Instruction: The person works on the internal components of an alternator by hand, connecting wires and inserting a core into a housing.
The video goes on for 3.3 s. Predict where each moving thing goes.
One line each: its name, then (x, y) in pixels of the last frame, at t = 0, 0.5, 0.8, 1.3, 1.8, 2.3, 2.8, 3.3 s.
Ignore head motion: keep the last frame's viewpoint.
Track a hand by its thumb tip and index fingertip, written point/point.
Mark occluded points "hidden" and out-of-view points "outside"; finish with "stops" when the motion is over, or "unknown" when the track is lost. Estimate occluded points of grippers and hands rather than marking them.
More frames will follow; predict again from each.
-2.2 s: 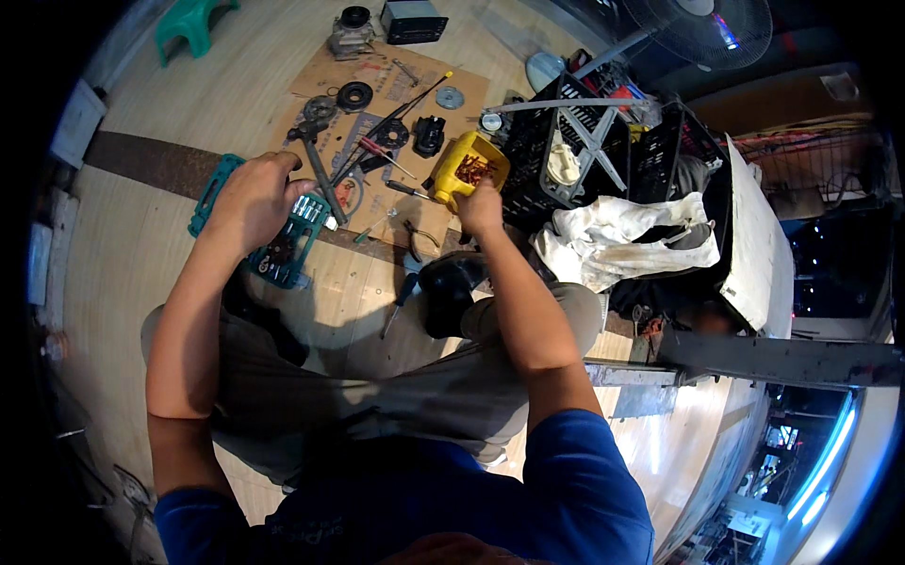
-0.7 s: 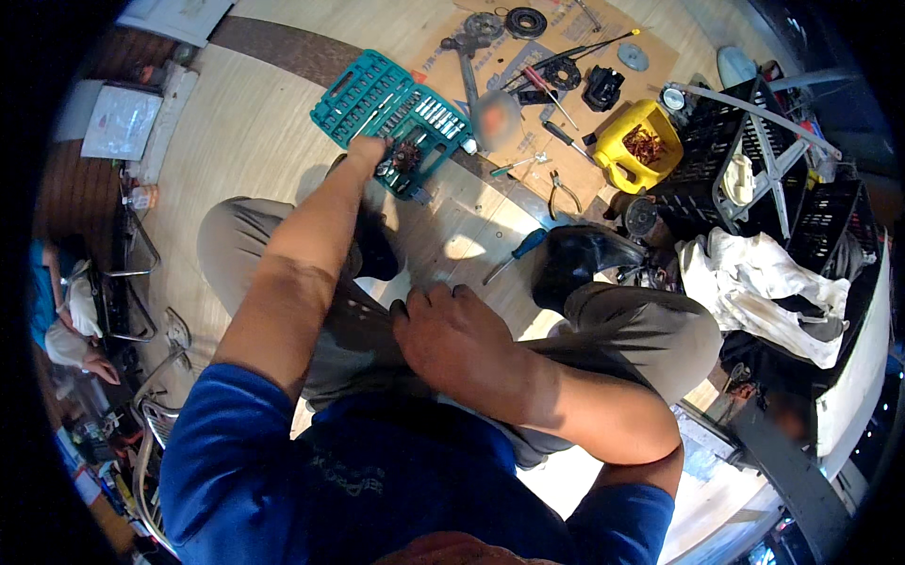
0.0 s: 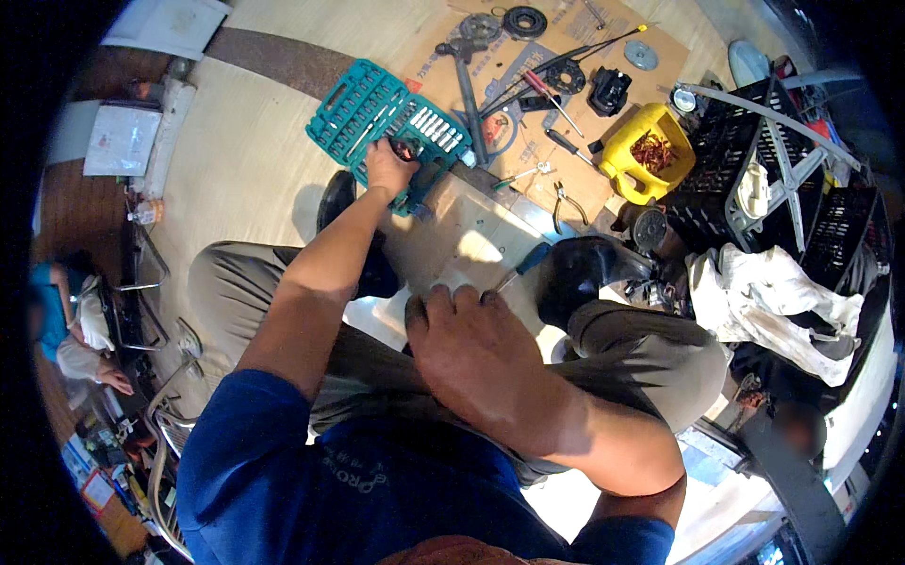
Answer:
round rotor core with copper windings: (404, 148) (296, 355) outside outside outside hidden hidden hidden
left hand: (413, 164)/(384, 143) (366, 170)/(347, 95) (368, 203)/(356, 126) (374, 187)/(347, 111) (391, 185)/(378, 125) (343, 161)/(321, 86) (326, 150)/(305, 81) (262, 139)/(304, 85)
right hand: (433, 342)/(439, 326) (462, 181)/(455, 149) (430, 198)/(438, 181) (427, 219)/(436, 209) (431, 205)/(441, 197) (453, 224)/(455, 207) (443, 211)/(452, 204) (486, 178)/(487, 158)

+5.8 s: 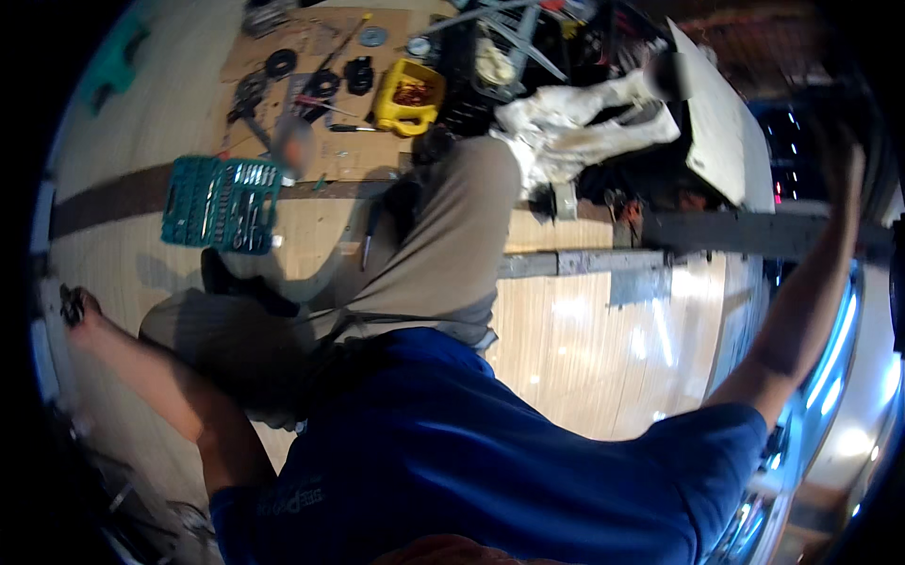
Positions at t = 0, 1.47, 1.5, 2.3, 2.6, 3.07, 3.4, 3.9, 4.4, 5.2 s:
round rotor core with copper windings: (72, 305) (106, 281) (108, 269) (208, 172) (220, 162) (270, 89) (257, 124) (224, 124) (214, 133) (247, 138)
left hand: (64, 311)/(63, 303) (95, 284)/(93, 259) (97, 271)/(95, 249) (204, 184)/(193, 161) (215, 175)/(205, 138) (272, 104)/(252, 65) (248, 140)/(254, 90) (219, 138)/(211, 100) (223, 146)/(202, 114) (235, 165)/(246, 99)
right hand: (826, 118)/(833, 116) (460, 219)/(462, 218) (463, 220)/(465, 218) (394, 161)/(397, 150) (516, 128)/(510, 118) (314, 143)/(310, 137) (341, 101)/(341, 95) (361, 204)/(362, 199) (432, 165)/(423, 152) (596, 357)/(603, 356)

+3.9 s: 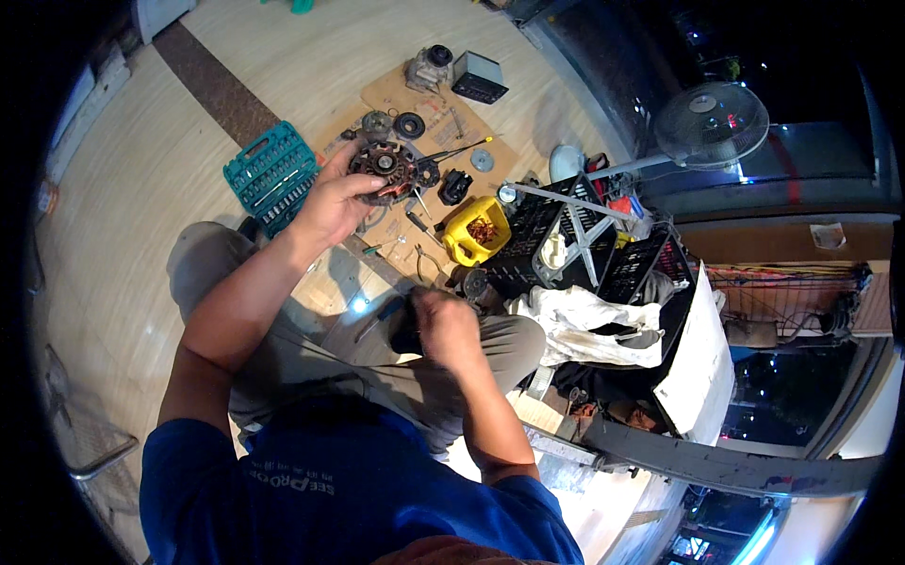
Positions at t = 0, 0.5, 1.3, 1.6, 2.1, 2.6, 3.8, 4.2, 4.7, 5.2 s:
round rotor core with copper windings: (383, 169) (364, 164) (392, 199) (402, 226) (409, 233) (401, 209) (391, 201) (382, 187) (384, 193) (401, 219)
left hand: (376, 180)/(384, 138) (366, 183)/(365, 137) (374, 214)/(408, 165) (390, 242)/(418, 189) (392, 242)/(422, 197) (393, 221)/(406, 179) (390, 219)/(394, 172) (372, 187)/(384, 163) (378, 206)/(393, 163) (390, 231)/(418, 191)
right hand: (422, 307)/(423, 303) (506, 324)/(505, 311) (505, 507)/(510, 508) (471, 493)/(477, 473) (409, 276)/(400, 272) (379, 310)/(382, 314) (496, 281)/(492, 282) (440, 338)/(442, 344) (515, 443)/(509, 447) (493, 439)/(505, 413)

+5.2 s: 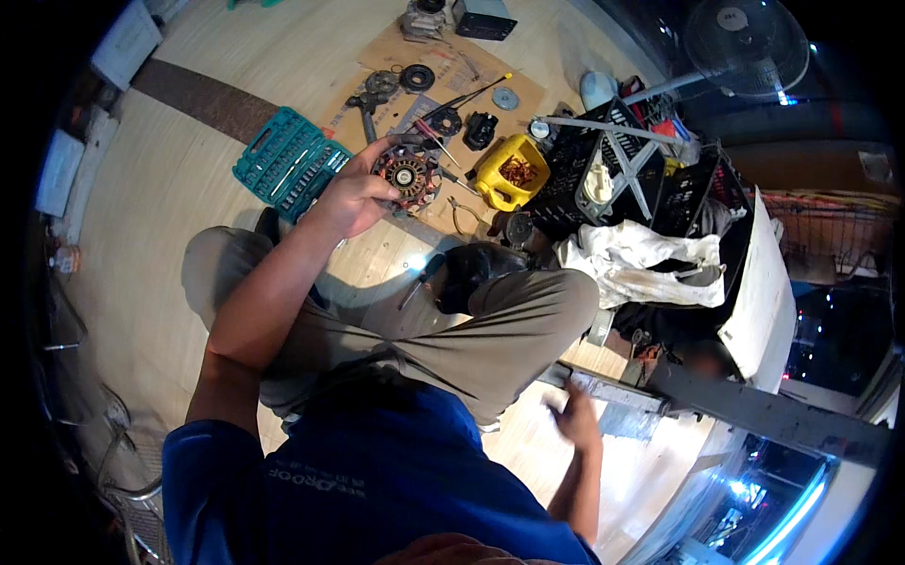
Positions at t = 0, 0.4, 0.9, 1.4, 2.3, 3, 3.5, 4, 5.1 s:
round rotor core with copper windings: (404, 177) (418, 193) (412, 187) (404, 178) (379, 157) (399, 168) (372, 151) (417, 176) (409, 185)
left hand: (392, 193)/(420, 142) (398, 208)/(433, 156) (399, 200)/(415, 156) (401, 192)/(411, 153) (389, 157)/(377, 135) (406, 188)/(411, 148) (375, 153)/(371, 131) (406, 189)/(425, 144) (403, 203)/(415, 151)
right hand: (547, 403)/(559, 373) (434, 230)/(423, 235) (455, 242)/(443, 245) (411, 270)/(409, 263) (440, 327)/(443, 321) (587, 359)/(586, 349) (503, 456)/(505, 452) (525, 293)/(536, 265) (409, 274)/(407, 268)

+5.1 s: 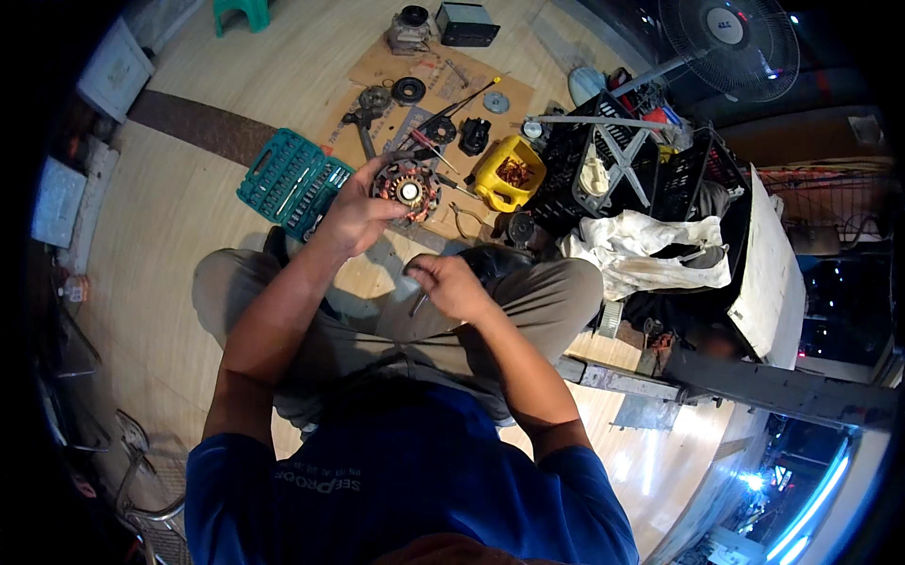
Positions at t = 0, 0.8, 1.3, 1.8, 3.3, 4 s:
round rotor core with copper windings: (406, 191) (402, 190) (370, 160) (399, 198) (396, 179) (379, 172)
left hand: (401, 208)/(408, 159) (394, 206)/(408, 158) (370, 163)/(364, 137) (390, 210)/(411, 168) (402, 196)/(390, 150) (386, 177)/(377, 152)
right hand: (413, 277)/(411, 272) (509, 237)/(507, 231) (439, 340)/(435, 337) (604, 276)/(605, 267) (401, 230)/(395, 233) (416, 306)/(416, 303)

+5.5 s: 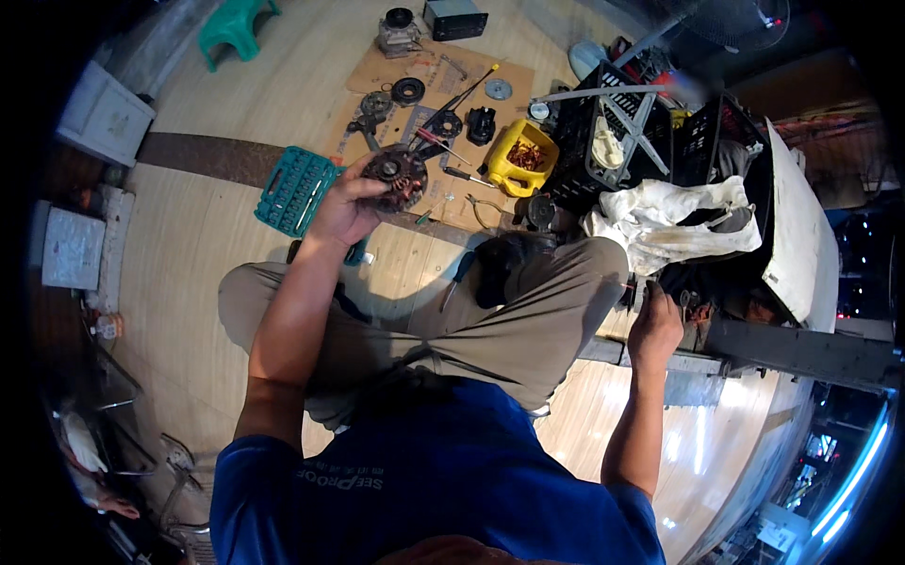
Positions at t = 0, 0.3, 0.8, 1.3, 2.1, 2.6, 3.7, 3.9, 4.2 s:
round rotor core with copper windings: (394, 179) (394, 172) (353, 155) (332, 153) (351, 163) (374, 168) (406, 198) (399, 184) (391, 181)
left hand: (380, 186)/(404, 152) (376, 178)/(397, 145) (334, 154)/(353, 144) (317, 151)/(333, 140) (337, 162)/(347, 156) (369, 170)/(384, 142) (400, 213)/(409, 166) (403, 201)/(400, 157) (390, 189)/(395, 158)
right hand: (649, 296)/(652, 285) (616, 359)/(617, 354) (629, 345)/(632, 332) (580, 356)/(582, 340) (621, 444)/(621, 452) (566, 498)/(565, 497) (442, 224)/(436, 235) (425, 246)/(421, 252) (437, 240)/(440, 243)

